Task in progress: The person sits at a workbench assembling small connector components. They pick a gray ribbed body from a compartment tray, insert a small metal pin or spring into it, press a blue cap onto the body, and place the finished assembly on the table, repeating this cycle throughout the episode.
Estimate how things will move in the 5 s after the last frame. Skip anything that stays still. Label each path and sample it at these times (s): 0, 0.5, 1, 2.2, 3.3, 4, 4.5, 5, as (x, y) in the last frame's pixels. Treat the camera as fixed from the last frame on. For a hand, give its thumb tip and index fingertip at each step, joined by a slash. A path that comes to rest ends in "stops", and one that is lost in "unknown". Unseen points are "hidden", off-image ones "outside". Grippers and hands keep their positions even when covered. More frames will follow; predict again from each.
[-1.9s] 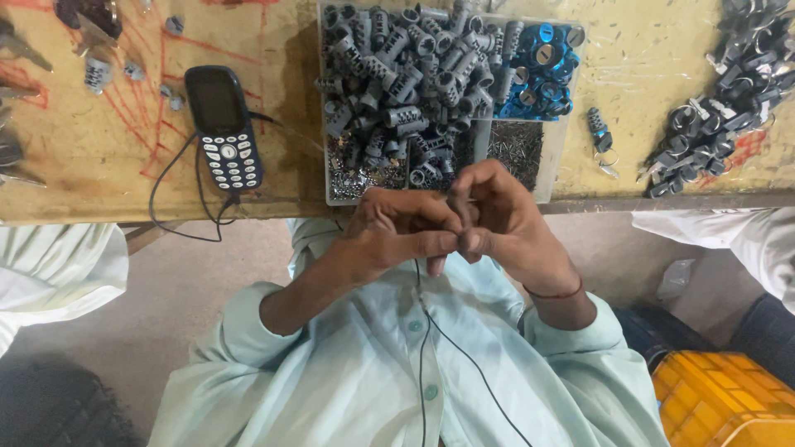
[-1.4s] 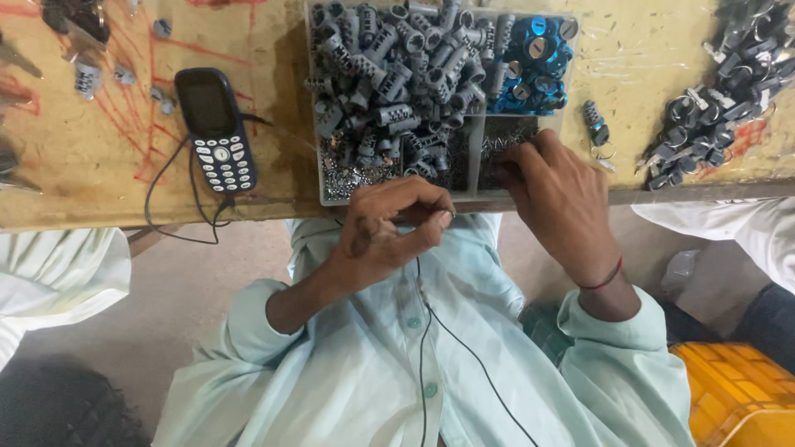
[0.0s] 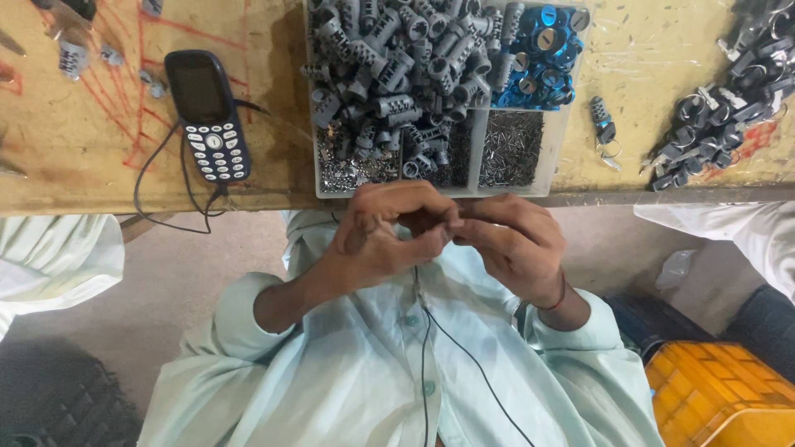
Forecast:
left hand: (449, 230)/(454, 217) (444, 243)/(446, 240) (445, 229)/(441, 226) (446, 223)/(439, 220) (454, 237)/(458, 217) (449, 233)/(442, 231) (448, 230)/(445, 227) (456, 243)/(471, 216)
right hand: (455, 238)/(462, 229) (459, 164)/(470, 144) (475, 213)/(462, 196) (476, 217)/(473, 209) (540, 90)/(547, 82) (486, 223)/(477, 209) (478, 209)/(485, 199) (468, 231)/(476, 200)

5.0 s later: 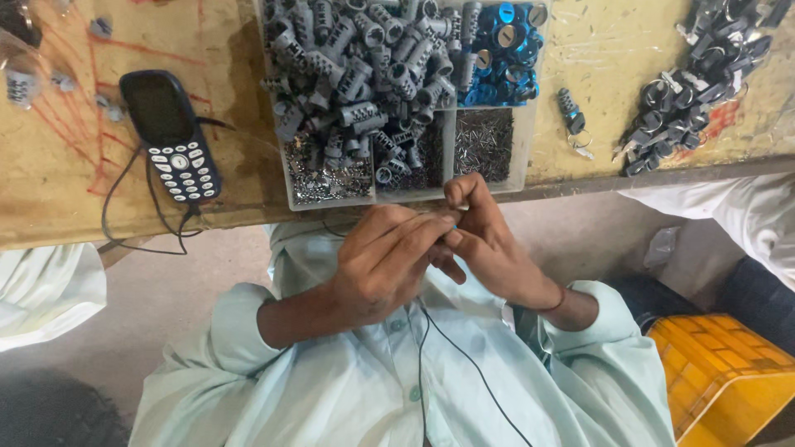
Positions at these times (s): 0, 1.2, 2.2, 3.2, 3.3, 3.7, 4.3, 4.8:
blue-capped lock cylinder with keys: (571, 115) (428, 169) (416, 162) hidden hidden hidden hidden hidden
left hand: (435, 243)/(446, 216) (440, 228)/(433, 193) (436, 224)/(425, 189) (343, 206)/(342, 187) (332, 201)/(334, 175) (332, 200)/(334, 178) (339, 192)/(338, 176) (350, 190)/(356, 177)
right hand: (446, 230)/(452, 199) (432, 238)/(462, 189) (443, 210)/(465, 178) (465, 159)/(465, 138) (443, 172)/(449, 161) (450, 169)/(454, 162) (443, 174)/(446, 162) (438, 170)/(440, 157)

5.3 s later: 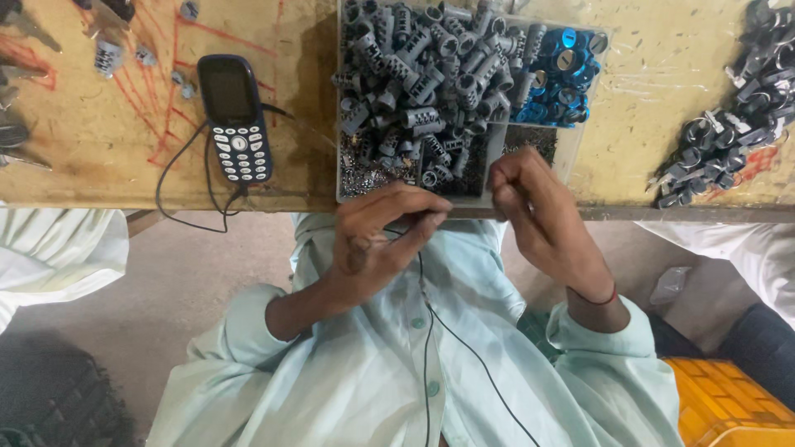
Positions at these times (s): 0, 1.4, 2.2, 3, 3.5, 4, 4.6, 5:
gray ribbed cylinder body: hidden hidden hidden hidden hidden (482, 213) (478, 225) (473, 227)
left hand: (438, 216)/(444, 202) (457, 233)/(459, 223) (468, 224)/(471, 216) (452, 248)/(457, 237) (456, 242)/(458, 237) (457, 234)/(462, 232) (464, 237)/(455, 232) (460, 233)/(448, 228)
right hand: (492, 189)/(490, 184) (531, 174)/(533, 164) (478, 239)/(485, 227) (464, 246)/(474, 236) (466, 183)/(471, 158) (482, 224)/(486, 187) (486, 218)/(479, 203) (488, 221)/(479, 207)

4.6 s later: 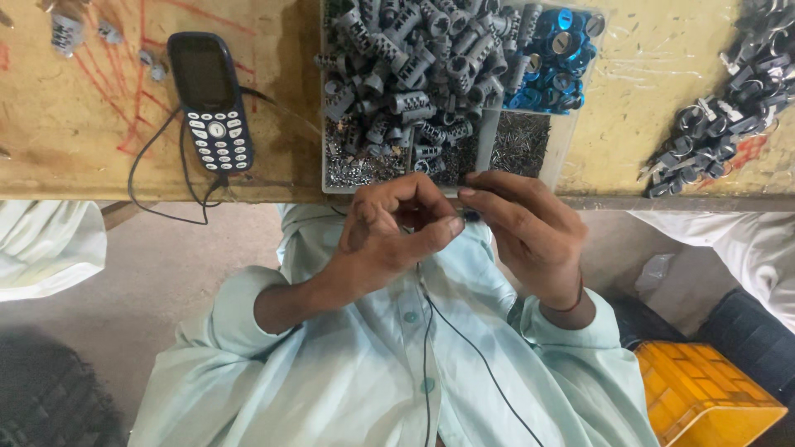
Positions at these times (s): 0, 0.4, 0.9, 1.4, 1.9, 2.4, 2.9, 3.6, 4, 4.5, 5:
gray ribbed cylinder body: (470, 215) (464, 217) (464, 224) (467, 219) (469, 214) (456, 215) (459, 215) (465, 215) (460, 208) stops
blue cap: hidden hidden hidden hidden (480, 216) (462, 214) (458, 236) (475, 216) (471, 208) (467, 199) (464, 201)
pair of black-headed keys on a ring: hidden hidden hidden hidden hidden hidden hidden (541, 213) (477, 216) (482, 181) (480, 179)
left hand: (455, 227)/(446, 223) (451, 223)/(439, 219) (454, 230)/(437, 224) (463, 239)/(464, 218) (449, 229)/(458, 223) (451, 229)/(446, 225) (446, 240)/(458, 218) (468, 224)/(481, 197) (440, 229)/(458, 207) (465, 219)/(459, 176) (468, 217)/(437, 174)
right hand: (477, 208)/(471, 193) (480, 210)/(471, 196) (484, 213)/(477, 208) (517, 112)/(516, 101) (501, 212)/(496, 196) (475, 217)/(486, 202) (475, 240)/(464, 196) (551, 184)/(570, 169) (497, 233)/(478, 212) (462, 215)/(502, 188) (473, 201)/(478, 193)

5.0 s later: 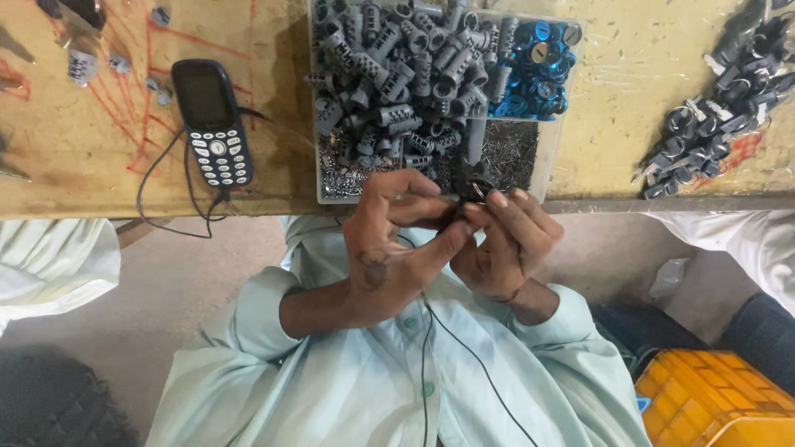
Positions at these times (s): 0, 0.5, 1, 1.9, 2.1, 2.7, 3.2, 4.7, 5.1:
gray ribbed cylinder body: (452, 214) (444, 211) (499, 172) (610, 96) stops
blue cap: (459, 209) (456, 211) (506, 176) (604, 106) stops
pair of black-headed keys on a ring: (473, 187) (477, 215) (645, 150) (592, 129) stops
left hand: (462, 224)/(430, 184) (448, 229)/(454, 182) (438, 250)/(434, 191) (368, 212)/(366, 200) (382, 210)/(378, 189) (442, 211)/(448, 197) (451, 216)/(458, 199) (452, 224)/(459, 217) (451, 231)/(454, 218)
right hand: (470, 209)/(473, 200) (478, 240)/(476, 180) (587, 154)/(626, 110) (460, 184)/(468, 173) (475, 179)/(474, 167) (480, 199)/(476, 198) (474, 212)/(466, 217) (465, 230)/(476, 222) (470, 230)/(484, 222)

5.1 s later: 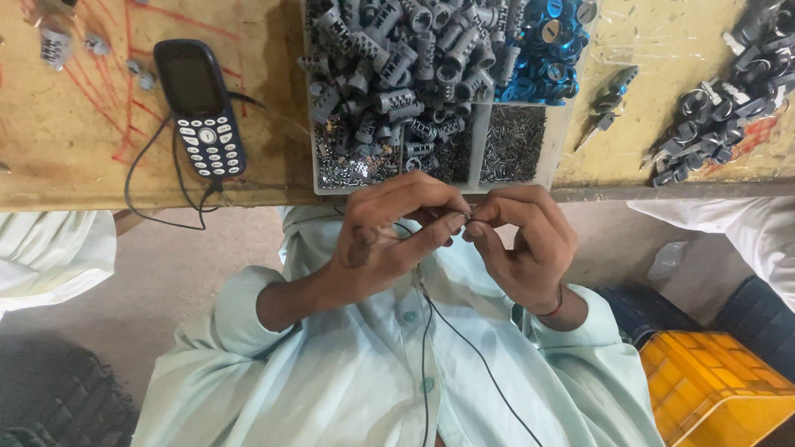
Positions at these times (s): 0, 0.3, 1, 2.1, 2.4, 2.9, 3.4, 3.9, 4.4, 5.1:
gray ribbed cylinder body: (626, 76) (626, 76) (626, 76) (626, 76) (626, 76) (626, 76) (626, 76) (626, 76) (626, 76) (552, 158)
blue cap: (619, 87) (619, 87) (619, 87) (619, 87) (619, 87) (619, 87) (619, 87) (619, 87) (619, 87) (571, 153)
pair of black-headed keys on a ring: (605, 113) (605, 113) (605, 113) (605, 113) (605, 113) (605, 113) (605, 113) (605, 113) (605, 113) (615, 154)
blue cap: hidden hidden hidden hidden hidden (586, 71) (492, 189) (470, 208) (470, 212) (470, 217)
left hand: (454, 220)/(457, 207) (440, 244)/(447, 235) (437, 234)/(444, 230) (451, 220)/(447, 203) (452, 228)/(451, 206) (455, 225)/(462, 214) (442, 222)/(453, 206) (445, 227)/(449, 217) (453, 230)/(464, 207) (470, 223)/(477, 195)
right hand: (474, 218)/(488, 211) (456, 241)/(459, 230) (470, 223)/(480, 191) (478, 217)/(463, 198) (480, 202)/(478, 183) (586, 64)/(588, 70) (507, 199)/(491, 178) (491, 211)/(485, 200) (458, 221)/(469, 194) (617, 169)/(633, 155)

